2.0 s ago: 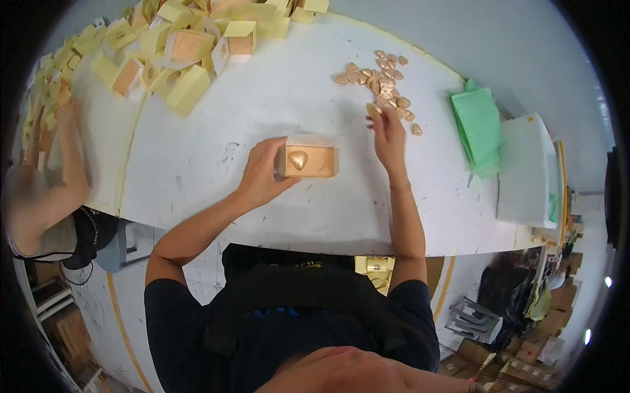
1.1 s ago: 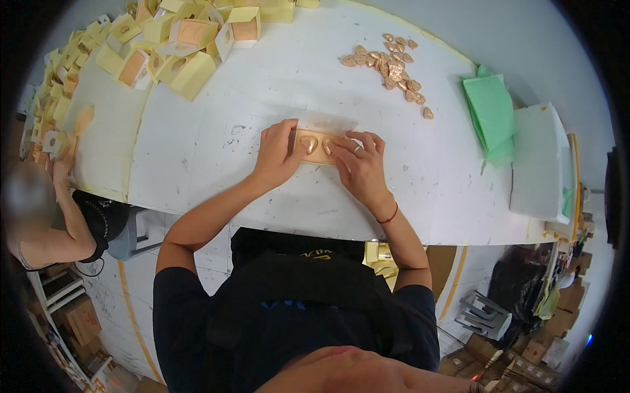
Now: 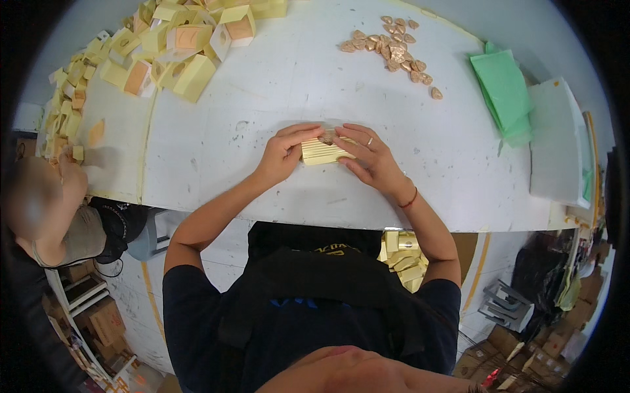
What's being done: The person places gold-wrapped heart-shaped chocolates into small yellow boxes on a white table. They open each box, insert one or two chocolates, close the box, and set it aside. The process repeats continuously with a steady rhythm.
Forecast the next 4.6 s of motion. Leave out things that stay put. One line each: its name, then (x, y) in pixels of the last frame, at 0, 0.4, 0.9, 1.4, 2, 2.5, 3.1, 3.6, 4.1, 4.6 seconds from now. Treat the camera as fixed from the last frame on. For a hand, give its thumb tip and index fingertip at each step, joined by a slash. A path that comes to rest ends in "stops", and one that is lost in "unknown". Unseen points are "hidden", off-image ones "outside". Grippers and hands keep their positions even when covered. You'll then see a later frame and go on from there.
small yellow box: (324, 148) (325, 144) (326, 144) (353, 142) hidden hidden hidden hidden hidden hidden
small yellow box: (237, 25) (237, 25) (237, 25) (237, 25) (257, 58) (292, 120) (306, 120) (306, 119) (308, 130) (309, 130)
gold heart chocolate: hidden hidden hidden hidden hidden (312, 117) (295, 126) (296, 124) (297, 131) (299, 133)
gold heart chocolate: hidden hidden hidden hidden hidden hidden hidden (353, 55) (317, 129) (318, 129)
left hand: (301, 146)/(320, 130) (312, 162)/(318, 148) (313, 162)/(311, 154) (316, 163)/(318, 158) (241, 46)/(237, 43) (292, 143)/(269, 84) (297, 149)/(289, 104) (291, 146)/(287, 101) (288, 149)/(292, 107) (285, 147)/(289, 103)
right hand: (342, 162)/(335, 142) (342, 163)/(334, 147) (343, 162)/(336, 148) (316, 159)/(307, 125) (390, 75)/(393, 62) (315, 121)/(315, 109) (305, 132)/(298, 123) (350, 60)/(353, 53) (326, 131)/(314, 123) (348, 124)/(341, 108)

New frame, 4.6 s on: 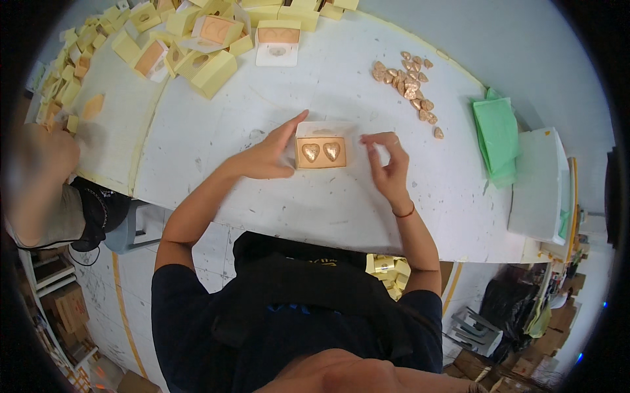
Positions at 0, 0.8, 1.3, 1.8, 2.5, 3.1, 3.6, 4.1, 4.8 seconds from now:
small yellow box: (321, 150) (324, 156) (321, 153) (319, 153) (324, 157) (421, 260) hidden hidden hidden
small yellow box: (213, 74) (213, 74) (213, 74) (213, 74) (213, 74) (209, 73) (293, 141) (298, 157) (317, 153)
gold heart chocolate: hidden hidden hidden hidden hidden hidden (399, 129) (311, 151) (316, 150)
left hand: (296, 164)/(307, 121) (305, 160)/(320, 143) (308, 167)/(312, 155) (308, 168)/(323, 148) (302, 175)/(301, 172) (189, 74)/(172, 76) (258, 151)/(237, 78) (298, 186)/(276, 127) (309, 173)/(296, 122)
right hand: (360, 151)/(357, 135) (333, 173)/(329, 151) (333, 173)/(329, 157) (336, 169)/(330, 152) (342, 182)/(334, 163) (406, 155)/(408, 144) (398, 130)/(400, 124) (318, 150)/(314, 138) (321, 151)/(319, 147)

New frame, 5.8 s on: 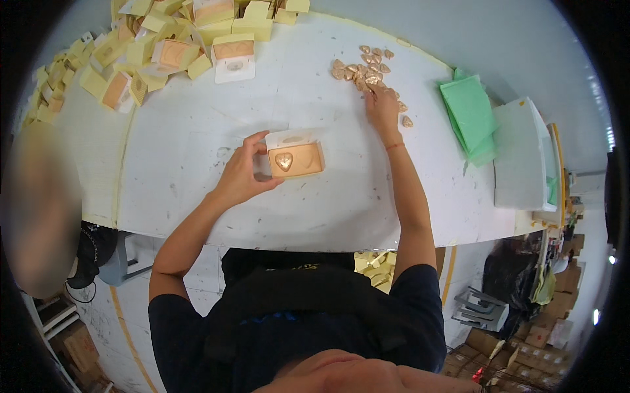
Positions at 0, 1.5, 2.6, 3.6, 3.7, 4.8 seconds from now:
small yellow box: (295, 159) (301, 164) (301, 166) (300, 168) (299, 168) (301, 173)
gold heart chocolate: (371, 89) (312, 165) (310, 166) (305, 170) (304, 170) hidden
left hand: (280, 182)/(265, 132) (289, 160)/(289, 145) (291, 162)/(294, 149) (280, 166)/(280, 149) (270, 163)/(268, 145) (273, 186)/(275, 183)
right hand: (366, 94)/(370, 86) (322, 161)/(320, 151) (305, 177)/(320, 136) (318, 177)/(315, 154) (317, 177)/(315, 154) (313, 194)/(303, 182)

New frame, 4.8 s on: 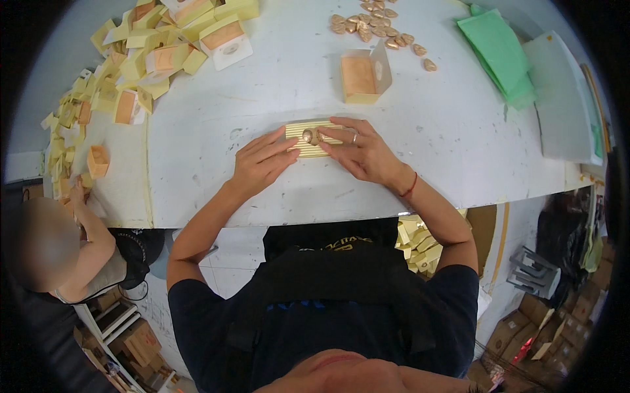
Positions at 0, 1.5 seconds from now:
small yellow box: (362, 77) (317, 116)
left hand: (294, 157)/(294, 154) (298, 108)/(293, 91)
right hand: (337, 158)/(322, 147) (326, 112)/(326, 106)

